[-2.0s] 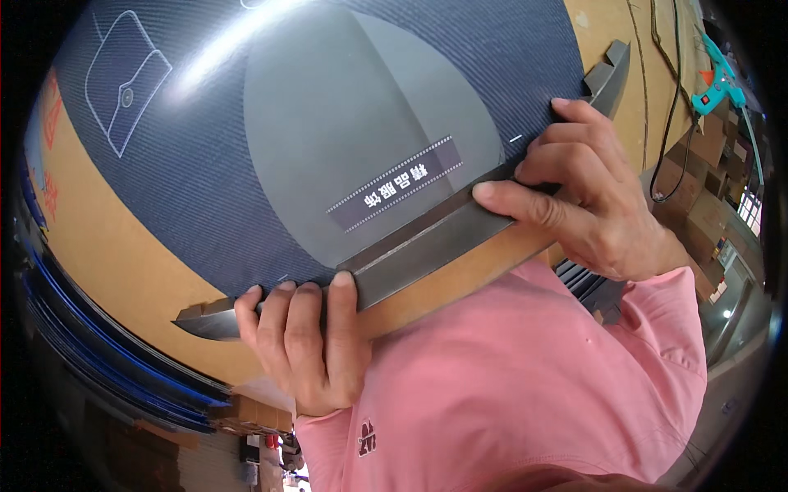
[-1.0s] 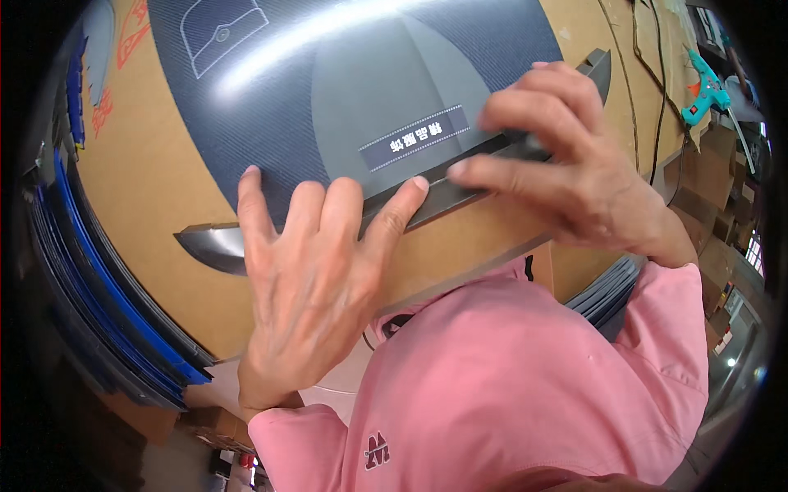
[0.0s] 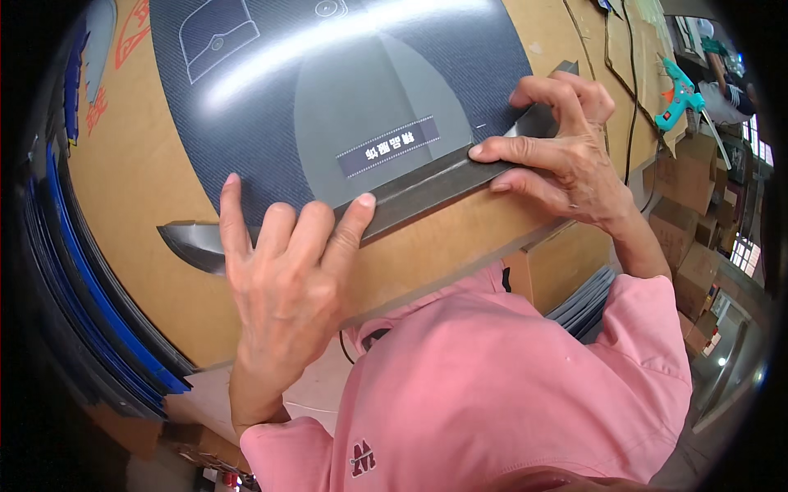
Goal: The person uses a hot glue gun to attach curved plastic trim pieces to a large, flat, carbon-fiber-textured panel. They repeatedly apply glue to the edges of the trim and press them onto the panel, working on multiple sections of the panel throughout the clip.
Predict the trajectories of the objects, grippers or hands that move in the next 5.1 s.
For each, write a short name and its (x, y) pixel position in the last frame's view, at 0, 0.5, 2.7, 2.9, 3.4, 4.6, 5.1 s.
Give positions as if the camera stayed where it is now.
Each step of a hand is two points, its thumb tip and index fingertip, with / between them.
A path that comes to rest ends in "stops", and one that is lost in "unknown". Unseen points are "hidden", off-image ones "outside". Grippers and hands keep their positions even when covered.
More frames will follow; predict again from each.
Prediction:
dark gray trim strip with pointed ends: (421, 191) (394, 207) (422, 221) (423, 208) (425, 198) (418, 196) (403, 207)
left hand: (328, 245)/(353, 197) (326, 249)/(324, 228) (323, 276)/(344, 226) (329, 272)/(347, 223) (334, 258)/(345, 214) (335, 258)/(364, 210) (282, 215)/(230, 164)
right hand: (500, 185)/(489, 152) (467, 209)/(448, 171) (527, 202)/(504, 176) (522, 180)/(501, 165) (525, 162)/(514, 122) (473, 91)/(466, 41) (455, 95)/(449, 42)

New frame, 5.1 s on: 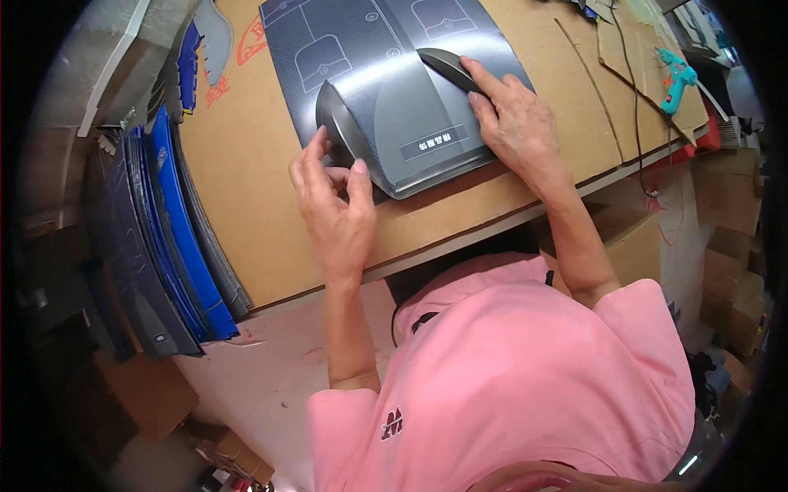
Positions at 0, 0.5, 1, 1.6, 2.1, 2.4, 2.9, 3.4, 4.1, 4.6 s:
teal hot glue gun: (678, 74) (678, 74) (678, 74) (678, 74) (678, 74) (678, 74) (675, 71) (629, 31) (412, 65) (428, 72)
dark gray trim strip with pointed ends: (446, 173) (439, 181) (438, 198) (440, 185) (442, 190) (443, 195) (428, 203) (440, 199) (435, 194) (431, 191)
large navy textured panel with shirt print: (393, 54) (393, 54) (388, 69) (384, 73) stops
left hand: (359, 168)/(328, 131) (362, 131)/(334, 114) (358, 164)/(350, 127) (371, 163)/(365, 127) (371, 168)/(365, 127) (359, 158)/(358, 119) (355, 159)/(362, 142) (380, 166)/(363, 143) unknown
right hand: (480, 98)/(471, 62) (478, 108)/(463, 76) (471, 137)/(450, 96) (465, 114)/(445, 84) (459, 128)/(430, 93) (464, 116)/(462, 91) (669, 87)/(686, 92) (629, 59)/(614, 45) (457, 116)/(459, 91) (466, 112)/(470, 92)

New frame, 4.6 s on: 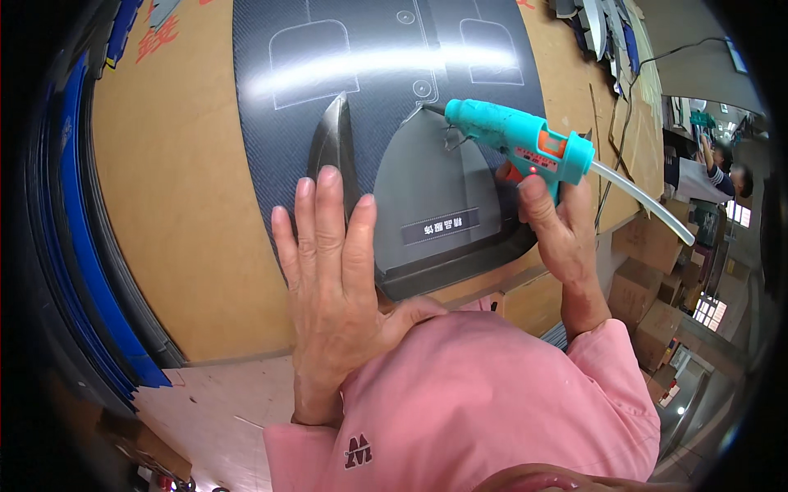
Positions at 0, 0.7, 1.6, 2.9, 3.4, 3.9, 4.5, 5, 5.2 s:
teal hot glue gun: (527, 140) (513, 151) (492, 175) (486, 188) (483, 188) (461, 245) (455, 277) stops
dark gray trim strip with pointed ends: (452, 267) (448, 270) (444, 270) hidden (445, 272) (440, 276) (418, 291) (408, 294) (405, 296)
left hand: (451, 306)/(360, 190) (440, 299)/(361, 258) (376, 278)/(368, 291) unknown
right hand: (514, 181)/(510, 148) (500, 200)/(493, 152) (487, 222)/(486, 179) (487, 235)/(485, 183) (490, 239)/(483, 178) (478, 283)/(472, 227) (489, 330)/(485, 247) (481, 309)/(480, 251) (494, 296)/(476, 251)

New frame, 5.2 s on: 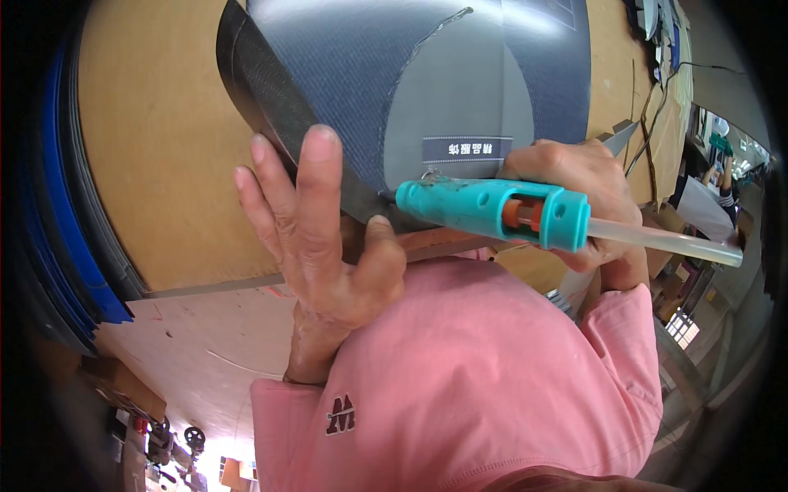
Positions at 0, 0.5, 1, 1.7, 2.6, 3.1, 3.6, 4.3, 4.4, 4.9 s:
teal hot glue gun: (495, 208) (490, 203) (583, 90) (552, 44) (544, 65) (605, 106) (599, 110) (595, 108) (593, 110) (590, 117)
dark gray trim strip with pointed ends: (416, 225) (420, 220) (486, 205) (465, 204) (458, 204) (455, 195) (459, 191) (465, 186) (467, 186) (474, 192)
left hand: (368, 215)/(373, 221) (375, 205)/(363, 229) (366, 154)/(312, 102) (321, 119)/(265, 37) (308, 128)/(268, 44) (339, 97)/(309, 34) (371, 80)/(378, 44) (414, 45)/(414, 17) (427, 31)/(421, 3) (434, 34)/(438, 17)
right hand: (523, 241)/(510, 183) (516, 224)/(509, 176) (564, 143)/(567, 84) (576, 101)/(513, 56) (565, 127)/(508, 78) (604, 148)/(577, 94) (594, 150)/(572, 105) (588, 144)/(576, 101) (585, 146)/(574, 100) (582, 151)/(564, 122)

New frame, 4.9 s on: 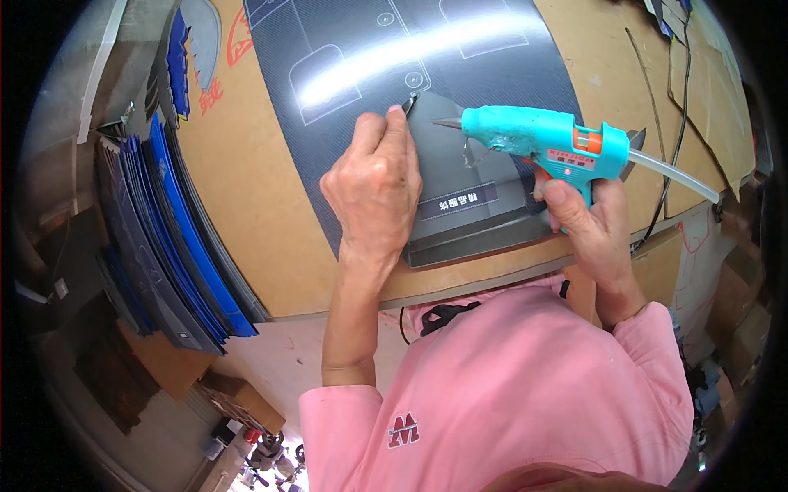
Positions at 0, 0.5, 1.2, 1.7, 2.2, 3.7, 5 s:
teal hot glue gun: (557, 140) (567, 74) (503, 68) (524, 74) (523, 73) (570, 92) (607, 119)
left hand: (403, 128)/(401, 112) (400, 116)/(405, 94) (398, 122)/(410, 95) (403, 111)/(408, 90) (397, 119)/(409, 95) (400, 115)/(410, 93) (399, 113)/(407, 91)
right hand: (544, 185)/(539, 155) (570, 121)/(562, 85) (508, 108)/(497, 57) (531, 114)/(528, 61) (528, 110)/(511, 54) (579, 126)/(567, 80) (623, 160)/(621, 109)

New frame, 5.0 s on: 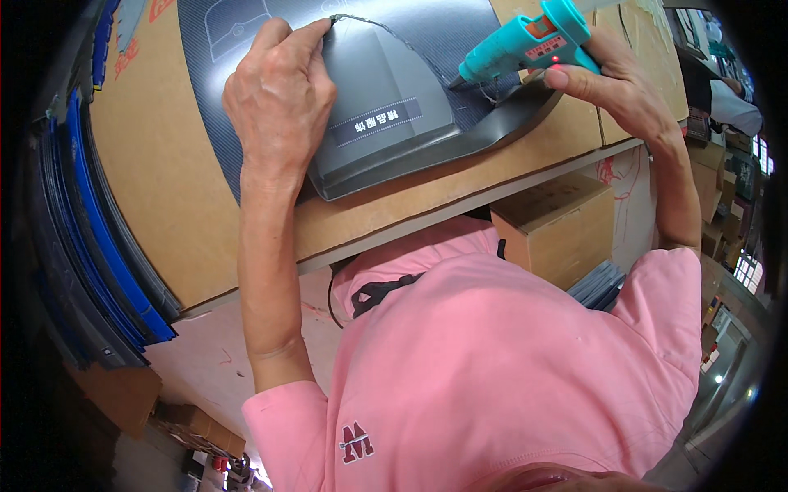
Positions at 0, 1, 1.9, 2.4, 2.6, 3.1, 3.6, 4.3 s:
teal hot glue gun: (532, 44) (539, 94) (540, 100) (536, 67) (527, 53) (507, 29) outside (647, 104)
left hand: (312, 45)/(322, 25) (318, 40)/(326, 21) (318, 39)/(323, 21) (320, 40)/(324, 20) (320, 38)/(325, 22) (311, 46)/(324, 29) (312, 42)/(315, 33) (531, 104)/(521, 87)
right hand: (553, 75)/(545, 40) (567, 131)/(567, 86) (565, 131)/(560, 84) (563, 104)/(548, 62) (553, 89)/(544, 50) (531, 65)/(524, 26) (537, 35)/(528, 5) (639, 132)/(650, 100)

